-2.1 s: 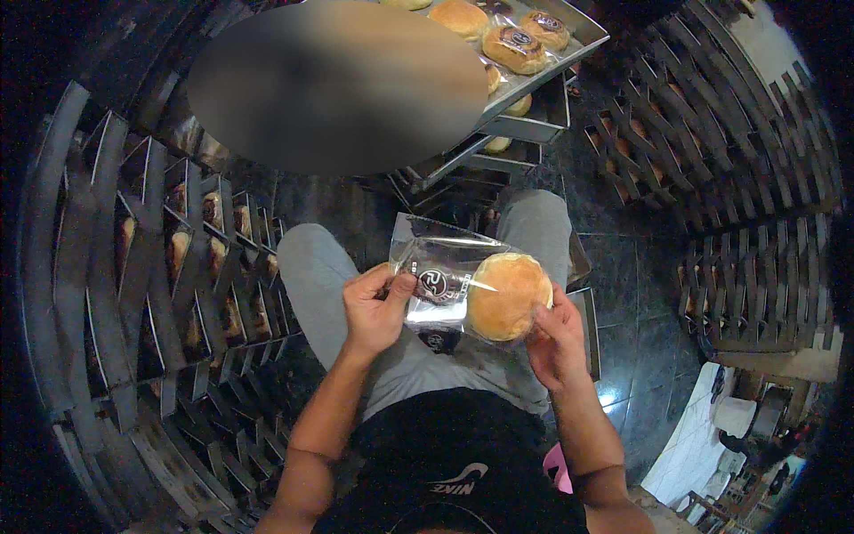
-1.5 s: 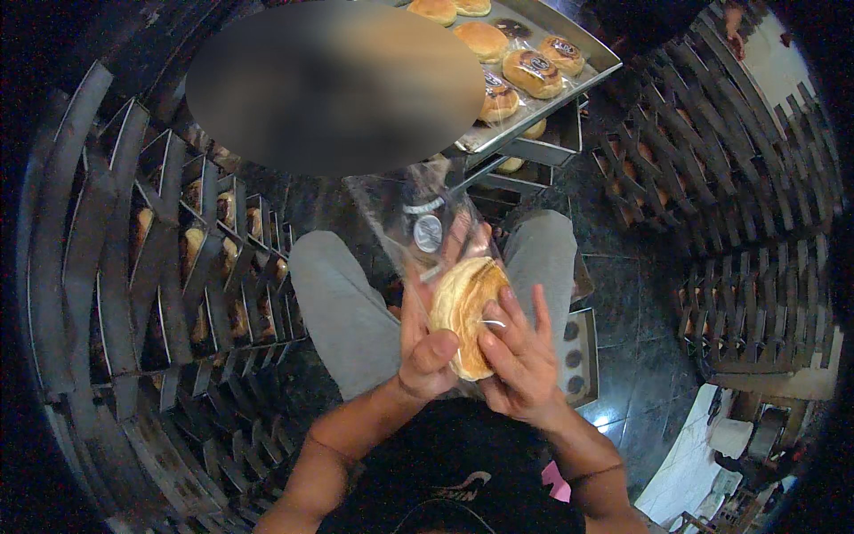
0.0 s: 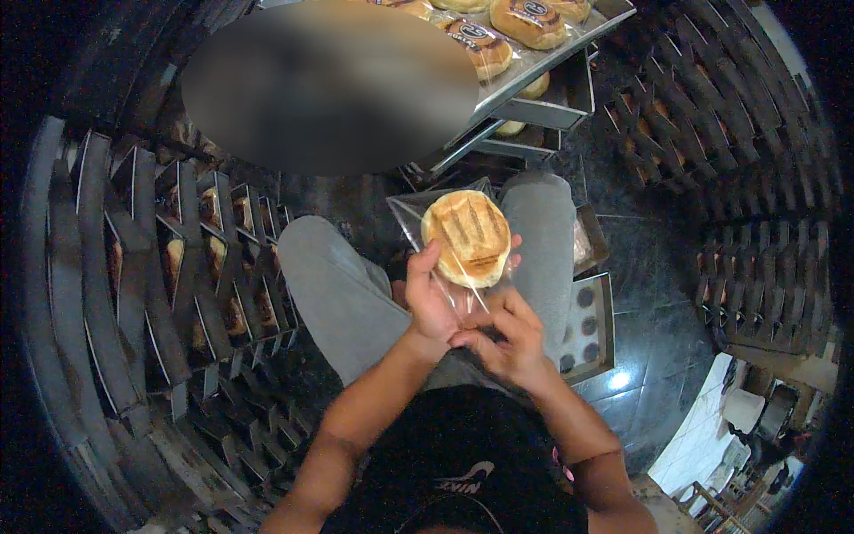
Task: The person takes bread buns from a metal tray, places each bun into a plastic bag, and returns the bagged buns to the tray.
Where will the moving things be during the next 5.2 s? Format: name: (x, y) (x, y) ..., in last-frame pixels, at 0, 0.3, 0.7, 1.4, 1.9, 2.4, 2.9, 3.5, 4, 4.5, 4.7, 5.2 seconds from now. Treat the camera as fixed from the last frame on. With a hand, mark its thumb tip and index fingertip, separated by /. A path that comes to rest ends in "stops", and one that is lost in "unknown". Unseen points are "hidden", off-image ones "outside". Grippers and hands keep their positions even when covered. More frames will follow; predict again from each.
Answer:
round bread bun: (467, 238) (457, 241) (530, 273) (527, 301) (527, 321) outside stops
clear plastic bag with logo: (458, 247) (454, 260) (526, 283) (533, 293) (527, 320) outside stops
round bread bun: outside outside outside outside outside outside outside outside outside outside (479, 273) (459, 316)
clear plastic bag with logo: hidden hidden hidden hidden hidden hidden (452, 301) (416, 230) (392, 255) (356, 261) (383, 256) (410, 257)
left hand: (428, 235)/(479, 208) (426, 228)/(478, 215) (490, 258)/(533, 264) (503, 261)/(501, 262) (492, 290)/(485, 285) (470, 271)/(459, 242) (467, 264)/(454, 267) (356, 216)/(372, 222) (353, 259)/(372, 255) (310, 249)/(330, 248) (312, 242)/(335, 251) (397, 311)/(447, 231)
right hand: (457, 340)/(468, 321) (495, 357)/(496, 342) (569, 294)/(572, 283) (590, 299)/(590, 303) (526, 344)/(545, 316) (489, 216)/(489, 208) (466, 314)/(463, 305) (476, 201)/(482, 182) outside (478, 31)/outside (491, 288)/(505, 252) (486, 355)/(475, 319)

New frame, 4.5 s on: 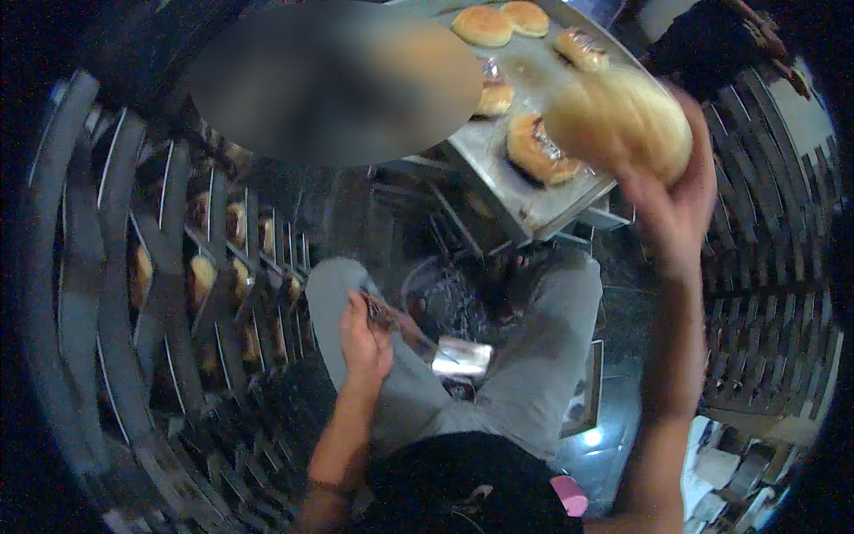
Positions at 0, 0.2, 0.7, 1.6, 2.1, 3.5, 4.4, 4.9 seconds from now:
round bread bun: (621, 127) (524, 352) (523, 397) (485, 317) (583, 355) (561, 63) stops
clear plastic bag with logo: (404, 318) (435, 319) (482, 332) (478, 324) (577, 355) (562, 61) stops
clear plastic bag with logo: hidden hidden hidden hidden hidden (467, 359) (497, 311) (429, 301)
left hand: (351, 292)/(373, 296) (364, 291)/(385, 305) (475, 392)/(512, 317) (449, 296)/(492, 291) (536, 348)/(544, 326) (494, 341)/(487, 324) (460, 304)/(461, 306) (376, 294)/(391, 297)
right hand: (613, 167)/(653, 88) (531, 367)/(542, 332) (520, 424)/(527, 397) (476, 427)/(482, 421) (602, 370)/(608, 360) (555, 293)/(571, 275) (522, 317)/(525, 318) (428, 31)/(443, 21)

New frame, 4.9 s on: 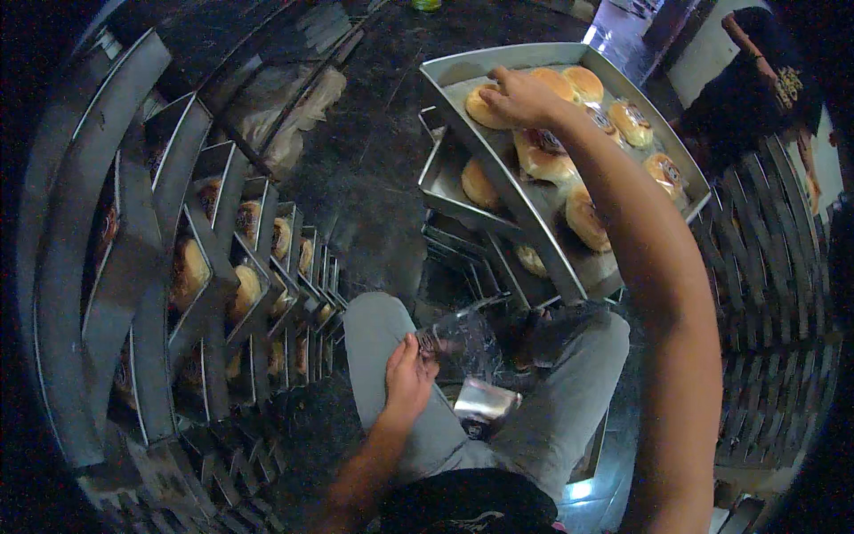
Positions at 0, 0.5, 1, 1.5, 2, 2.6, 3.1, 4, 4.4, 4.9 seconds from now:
round bread bun with dimple: (490, 107) (547, 97) (542, 399) (516, 367) (507, 356) (534, 378) (584, 394) (520, 424) (509, 430) (496, 392)
clear plastic bag with logo: (456, 344) (431, 352) (496, 383) (496, 349) (491, 366) (517, 384) (576, 393) (513, 422) (507, 430) (495, 386)
left hand: (406, 334)/(420, 338) (384, 333)/(404, 338) (463, 363)/(467, 369) (535, 411)/(530, 342) (484, 355)/(528, 339) (521, 366)/(563, 366) (581, 390)/(583, 380) (505, 384)/(536, 391) (479, 384)/(533, 388) (424, 363)/(453, 356)
right hand: (478, 92)/(490, 81) (549, 116)/(565, 70) (566, 423)/(562, 387) (507, 431)/(525, 395) (534, 445)/(539, 440) (569, 422)/(578, 414) (617, 407)/(615, 398) (524, 467)/(545, 432) (540, 463)/(544, 409) (512, 418)/(507, 376)

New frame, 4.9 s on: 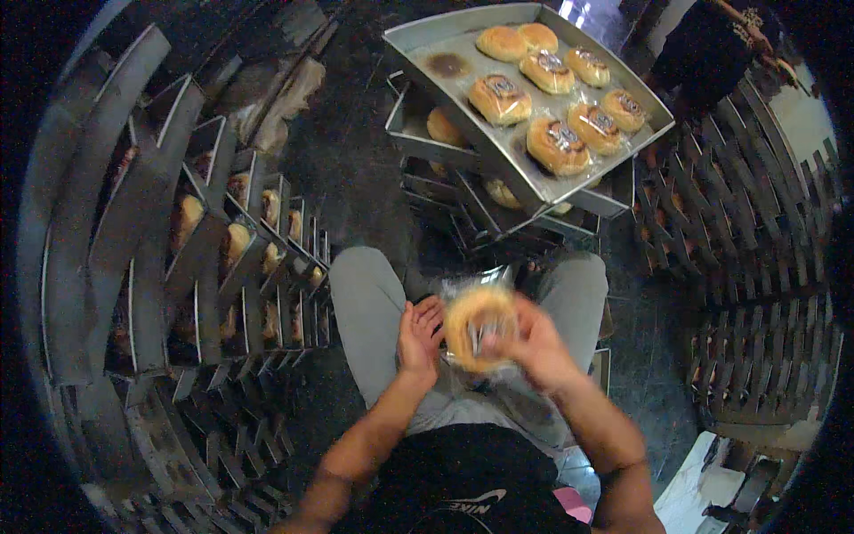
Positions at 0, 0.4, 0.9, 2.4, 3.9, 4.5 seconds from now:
round bread bun with dimple: (482, 328) (441, 54) stops
clear plastic bag with logo: (480, 323) (441, 53) stops
round bread bun: (538, 37) (538, 37) (538, 37) (545, 39) (522, 325) (489, 308)
clear plastic bag with logo: hidden hidden (479, 346) (460, 298) (483, 286) (481, 323)
left hand: (410, 305)/(439, 299) (436, 281)/(450, 280) (491, 322)/(481, 322) (422, 259)/(430, 261) (547, 379)/(523, 261) (472, 288)/(507, 288)
right hand: (490, 336)/(484, 298) (468, 341)/(472, 315) (487, 356)/(488, 350) (527, 29)/(543, 25) (518, 374)/(530, 338) (498, 418)/(502, 403)

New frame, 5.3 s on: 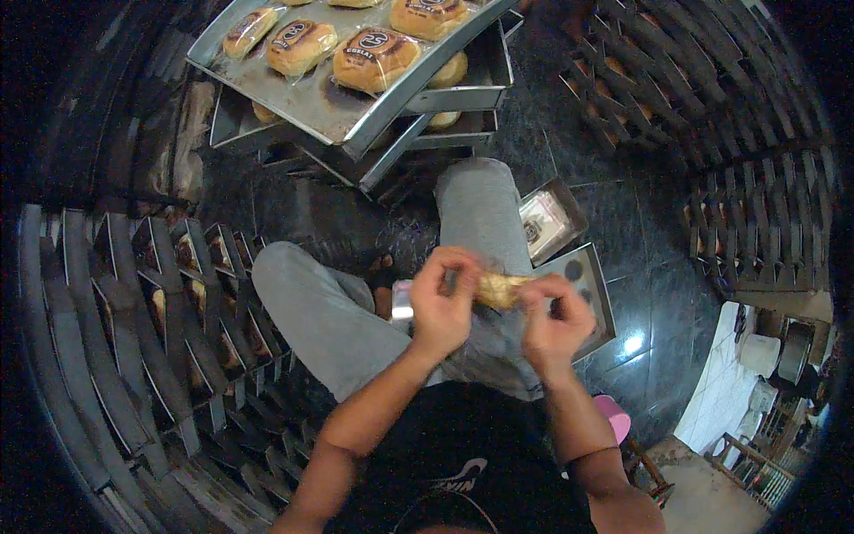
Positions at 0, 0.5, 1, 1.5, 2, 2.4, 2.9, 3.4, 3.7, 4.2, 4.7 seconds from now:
round bread bun: (500, 288) (506, 304) (571, 83) outside stops
clear plastic bag with logo: (500, 287) (505, 307) (578, 98) outside stops
round bread bun: outside outside outside outside outside outside outside (440, 100) (448, 285) (405, 324) (378, 263)
clear plastic bag with logo: hidden hidden hidden (422, 306) (433, 233) (362, 243) (382, 246) (342, 273) (378, 295) (344, 262) (365, 257)
left hand: (469, 263)/(465, 259) (457, 304)/(453, 304) (400, 257)/(398, 243) (438, 277)/(431, 281) (402, 244)/(416, 241) (323, 236)/(337, 239) (343, 243)/(352, 247) (289, 261)/(308, 264) (328, 269)/(342, 273) (370, 322)/(377, 234) (380, 286)/(385, 241)
right hand: (538, 278)/(539, 272) (543, 328)/(547, 329) (492, 99)/(535, 11) (437, 321)/(431, 305) (459, 235)/(467, 229) (341, 145)/(353, 129) outside (382, 147)/(444, 40) (453, 303)/(455, 265) (423, 352)/(401, 313) (399, 328)/(380, 289)

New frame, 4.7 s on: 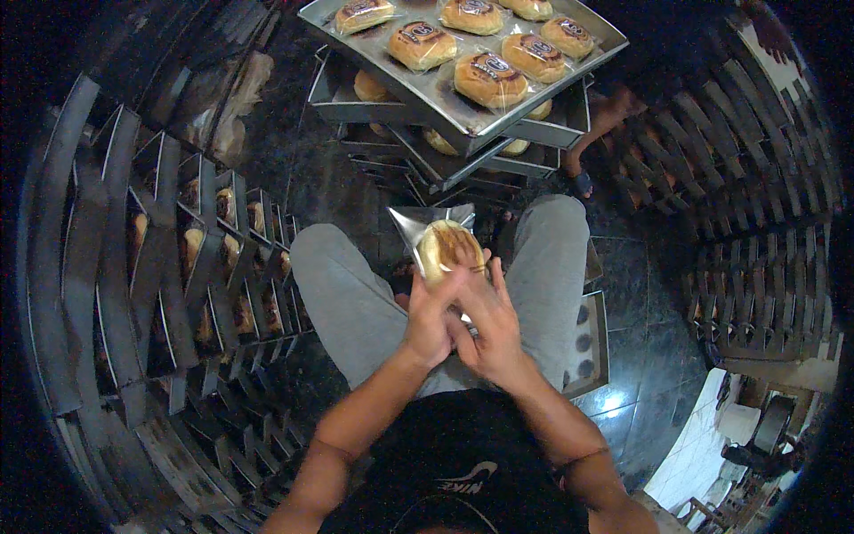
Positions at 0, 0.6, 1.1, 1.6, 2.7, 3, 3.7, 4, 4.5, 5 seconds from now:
round bread bun: (527, 7) (527, 7) (527, 7) (527, 7) (527, 7) (527, 7) (527, 4) (513, 45) hidden hidden
clear plastic bag with logo: (527, 7) (527, 7) (527, 7) (527, 7) (527, 7) (527, 7) (527, 1) (512, 44) hidden hidden
round bread bun: (470, 16) (470, 16) (470, 16) (470, 16) (470, 16) (470, 16) (469, 17) (477, 90) hidden hidden
clear plastic bag with logo: (470, 13) (470, 13) (470, 13) (470, 13) (470, 13) (470, 13) (470, 14) (478, 88) hidden hidden
round bread bun with dimple: (363, 15) (363, 15) (363, 15) (363, 15) (363, 15) (363, 15) (362, 15) (379, 160) hidden hidden
clear plastic bag with logo: (363, 13) (363, 13) (363, 13) (363, 13) (363, 13) (363, 13) (362, 12) (378, 159) hidden hidden
round bread bun: outside outside outside outside outside outside outside (423, 26) hidden hidden
clear plastic bag with logo: outside outside outside outside outside outside outside (424, 24) hidden hidden
round bread bun: (448, 254) (518, 294) (548, 297) (528, 328) (468, 307) (453, 242) outside (380, 81) hidden hidden
clear plastic bag with logo: (440, 244) (514, 306) (547, 295) (528, 327) (469, 309) (455, 239) outside (380, 80) hidden hidden
metal baking tray: (467, 37) (467, 37) (467, 37) (467, 37) (467, 37) (467, 37) (468, 29) (477, 119) hidden hidden
left hand: (455, 271)/(457, 236) (477, 274)/(519, 272) (521, 272)/(517, 270) (499, 313)/(492, 318) (408, 286)/(429, 283) (400, 290)/(413, 284) (394, 271)/(399, 260) (305, 227)/(329, 202) unknown
right hand: (452, 318)/(451, 275) (538, 321)/(550, 300) (580, 296)/(580, 297) (554, 346)/(559, 344) (472, 340)/(482, 271) (459, 259)/(456, 179) (488, 133)/(494, 129) (613, 261)/(599, 242) unknown

